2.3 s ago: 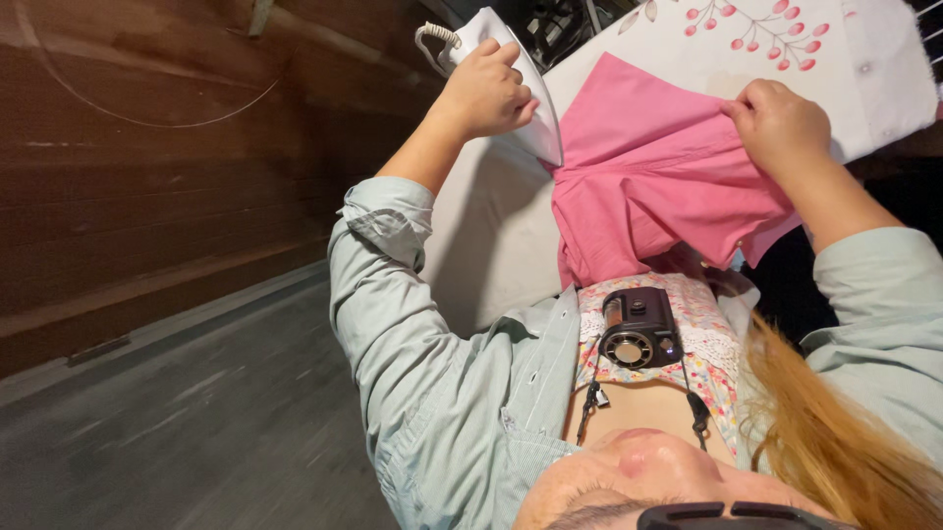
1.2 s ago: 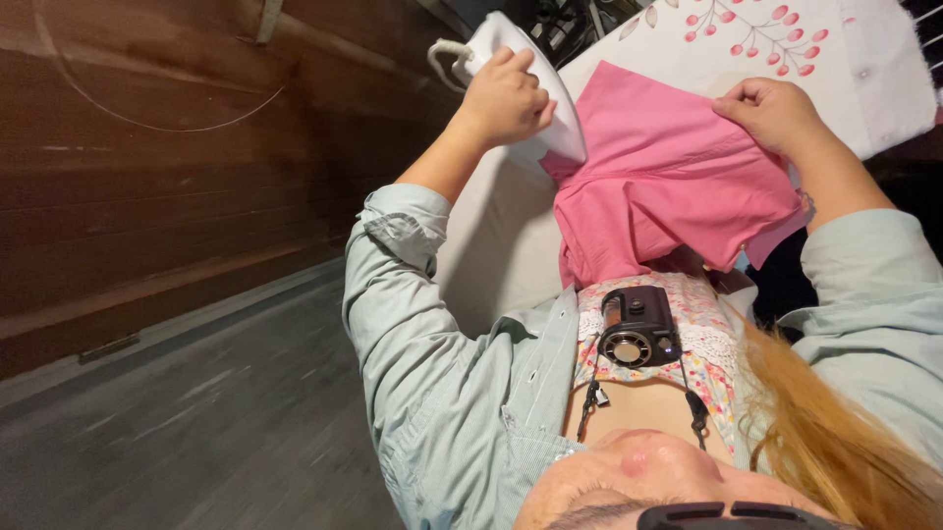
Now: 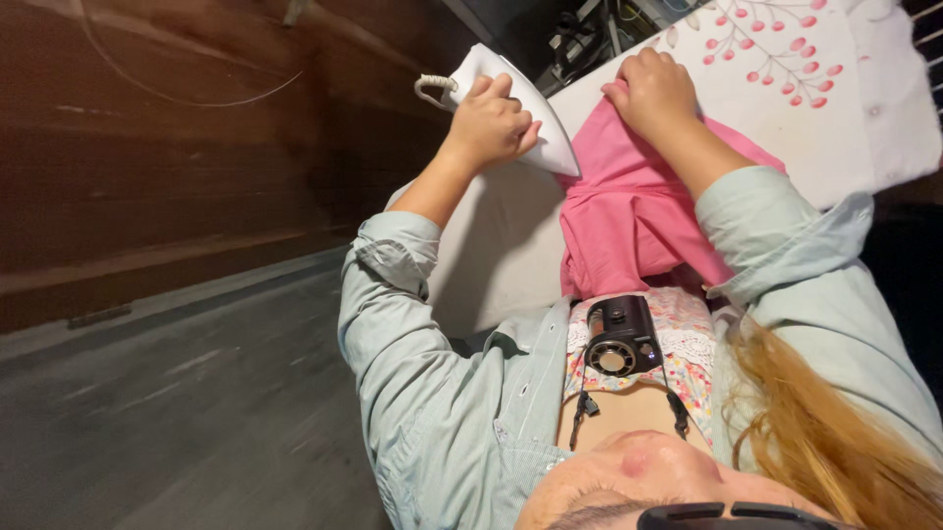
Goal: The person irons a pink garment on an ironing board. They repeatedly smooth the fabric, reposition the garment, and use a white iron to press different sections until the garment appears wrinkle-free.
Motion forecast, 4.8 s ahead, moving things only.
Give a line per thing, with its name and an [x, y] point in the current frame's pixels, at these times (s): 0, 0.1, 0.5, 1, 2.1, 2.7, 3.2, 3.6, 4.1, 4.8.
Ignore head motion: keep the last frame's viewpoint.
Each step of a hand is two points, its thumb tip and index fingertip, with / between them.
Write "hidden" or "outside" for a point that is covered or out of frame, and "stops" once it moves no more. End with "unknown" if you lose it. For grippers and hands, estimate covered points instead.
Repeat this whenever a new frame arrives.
white clothes iron: [513, 109] [510, 110] [518, 100] [548, 97] [596, 32] outside outside [922, 7] stops
pink button-up shirt: [641, 199] [636, 199] [635, 198] [639, 203] [650, 198] [683, 209] [705, 214] [684, 236] [594, 272] [503, 362]
left hand: [538, 123]/[517, 129] [537, 129]/[516, 135] [543, 115]/[521, 119] [572, 120]/[549, 118] [607, 4]/[574, 24] outside outside [742, 182]/[711, 185] [549, 289]/[545, 279] [439, 360]/[443, 352]
right hand: [607, 89]/[628, 83] [607, 78]/[627, 78] [613, 70]/[630, 71] [614, 78]/[633, 76] [718, 147]/[722, 146] [705, 166]/[705, 170] [711, 169]/[708, 173] [720, 189]/[712, 194] [585, 281]/[573, 264] [557, 269]/[554, 260]

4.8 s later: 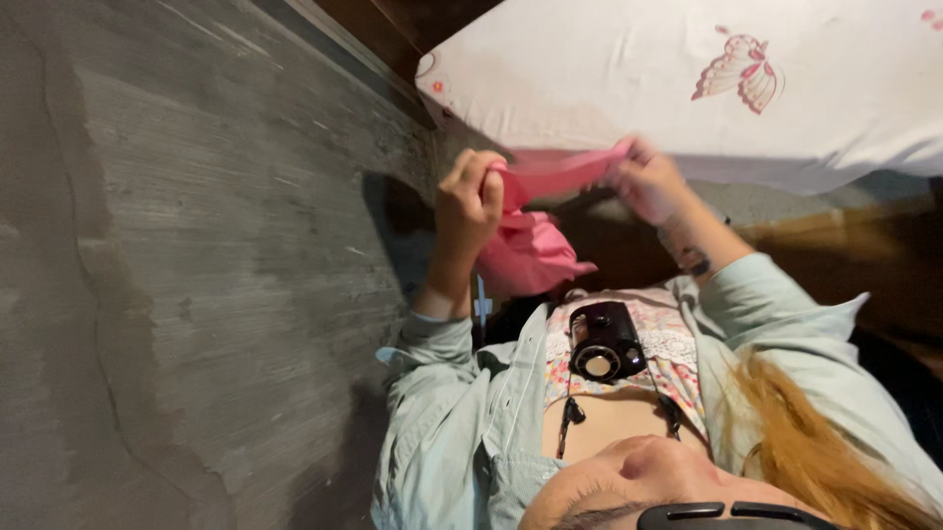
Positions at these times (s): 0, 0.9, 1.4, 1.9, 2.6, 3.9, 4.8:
pink button-up shirt: [530, 221] [557, 196] [623, 173] [710, 140] [718, 124] [714, 137] [704, 160]
left hand: [494, 167]/[501, 161] [512, 108]/[511, 99] [538, 120]/[541, 130] [625, 71]/[627, 76] [732, 30]/[749, 21] [717, 29]/[702, 28] [624, 135]/[611, 142]
right hand: [616, 166]/[617, 157] [600, 178]/[597, 151] [702, 170]/[693, 168] [811, 94]/[811, 99] [791, 98]/[806, 82] [795, 100]/[808, 100] [711, 128]/[692, 88]

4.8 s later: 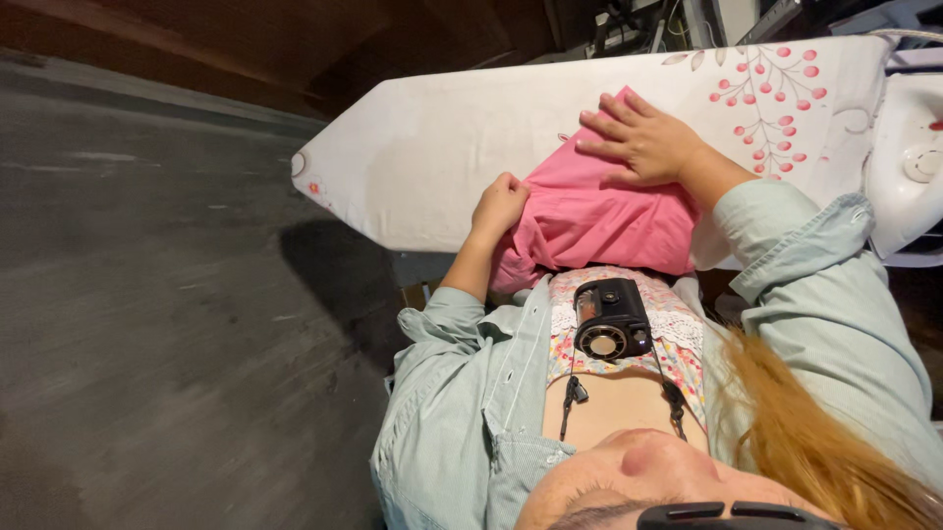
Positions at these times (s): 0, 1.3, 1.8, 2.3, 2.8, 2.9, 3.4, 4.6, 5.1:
white clothes iron: [912, 159] [933, 130] [737, 147] [728, 139] [657, 165] [645, 169] [730, 143] [691, 157] [728, 140]
pink button-up shirt: [604, 206] [598, 185] [601, 201] [621, 211] [622, 224] [621, 225] [623, 212] [619, 207] [623, 203]
left hand: [527, 185]/[518, 190] [541, 140]/[521, 136] [521, 190]/[513, 195] [537, 198]/[536, 208] [546, 205]/[546, 211] [545, 206]/[545, 212] [545, 193]/[542, 195] stops
right hand: [603, 179]/[579, 141] outside [745, 149]/[757, 121] [752, 158]/[739, 140] [666, 175]/[665, 164] [653, 177]/[654, 168] [744, 164]/[751, 141] [705, 153]/[719, 140] [748, 137]/[758, 131]

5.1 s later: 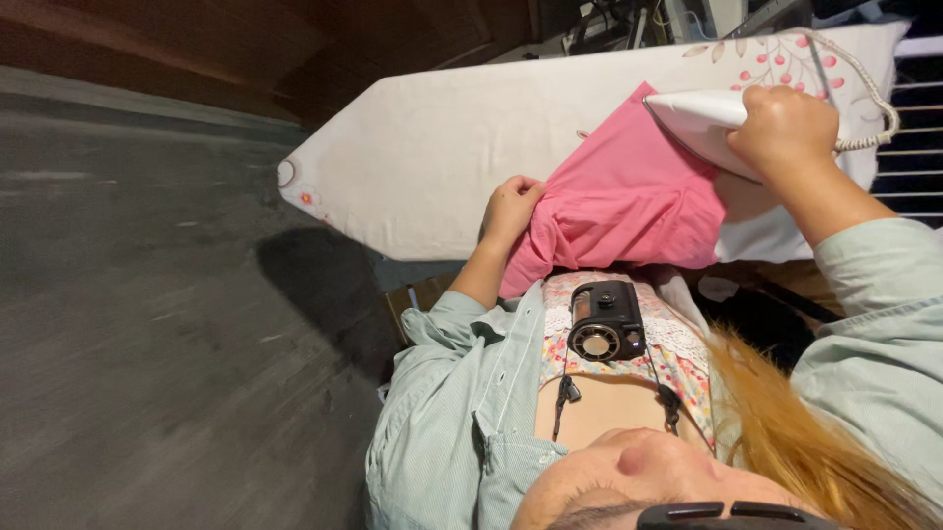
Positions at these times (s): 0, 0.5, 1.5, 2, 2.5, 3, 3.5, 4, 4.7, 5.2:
white clothes iron: [729, 130] [739, 125] [893, 145] [900, 140] [887, 110] hidden hidden hidden hidden hidden
pink button-up shirt: [622, 196] [626, 199] [601, 184] [598, 184] [642, 181] [690, 162] [676, 159] [469, 311] [400, 290] [317, 204]
left hand: [543, 185]/[539, 188] [539, 183]/[534, 187] [514, 171]/[509, 176] [516, 178]/[512, 168] [481, 218]/[484, 210] [549, 217]/[550, 198] [552, 238]/[549, 202] [413, 324]/[400, 308] [302, 346]/[293, 340] [272, 240]/[264, 238]
right hand: [746, 126]/[756, 119] [750, 127]/[757, 115] [907, 133]/outside [905, 135]/outside [828, 149]/[837, 143] [605, 247]/[618, 223] [586, 238]/[580, 236] [432, 335]/[417, 322] [367, 204]/[359, 194] [277, 120]/[264, 124]

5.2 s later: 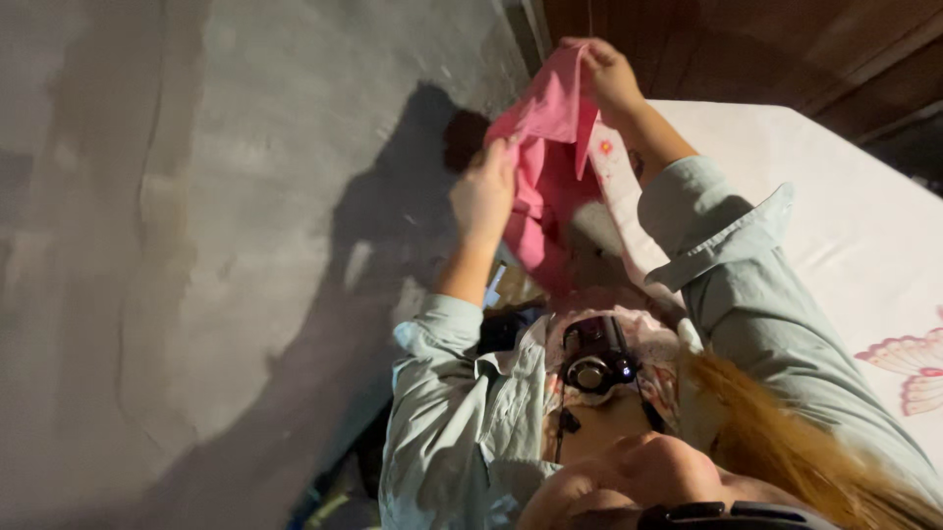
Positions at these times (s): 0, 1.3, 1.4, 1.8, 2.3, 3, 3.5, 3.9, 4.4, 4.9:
pink button-up shirt: [542, 147] [588, 178] [587, 177] [573, 164] [607, 190] [638, 214] [629, 204] [613, 206] [611, 206] [611, 230]
left hand: [509, 158]/[503, 151] [657, 144]/[681, 150] [655, 143]/[663, 149] [638, 112]/[645, 120] [650, 72]/[662, 64] [693, 73]/[707, 64] [551, 142]/[543, 119] [537, 165]/[532, 168] [519, 199]/[511, 187] [512, 228]/[513, 225]
right hand: [580, 53]/[565, 47] [569, 237]/[587, 229] [565, 239]/[582, 229] [558, 235]/[570, 224] [645, 277]/[641, 272] [730, 324]/[740, 336] [650, 212]/[674, 195] [692, 131]/[708, 125] [696, 149]/[704, 148] [718, 142]/[721, 136]

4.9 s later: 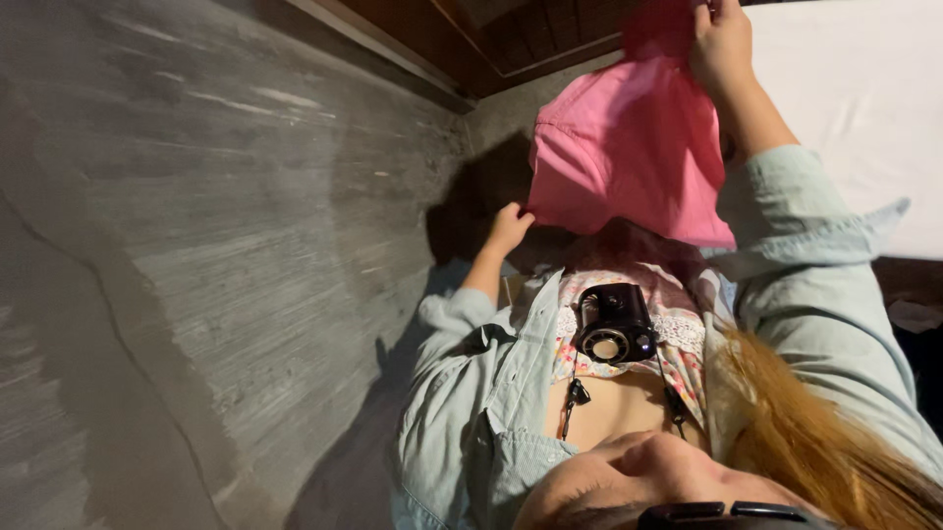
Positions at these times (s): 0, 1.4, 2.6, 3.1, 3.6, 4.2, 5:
pink button-up shirt: [634, 147] [573, 83] [557, 68] [581, 110] [562, 96] [565, 105] [530, 67]
left hand: [543, 204]/[540, 200] [630, 107]/[609, 60] [614, 100]/[627, 62] [643, 47]/[640, 46] [633, 72]/[641, 63] [635, 114]/[641, 62] [583, 82]/[584, 36]
right hand: [700, 3]/outside [655, 48]/[674, 54] [604, 144]/[624, 91] [596, 146]/[622, 89] [589, 149]/[616, 99] [676, 150]/[679, 131] outside

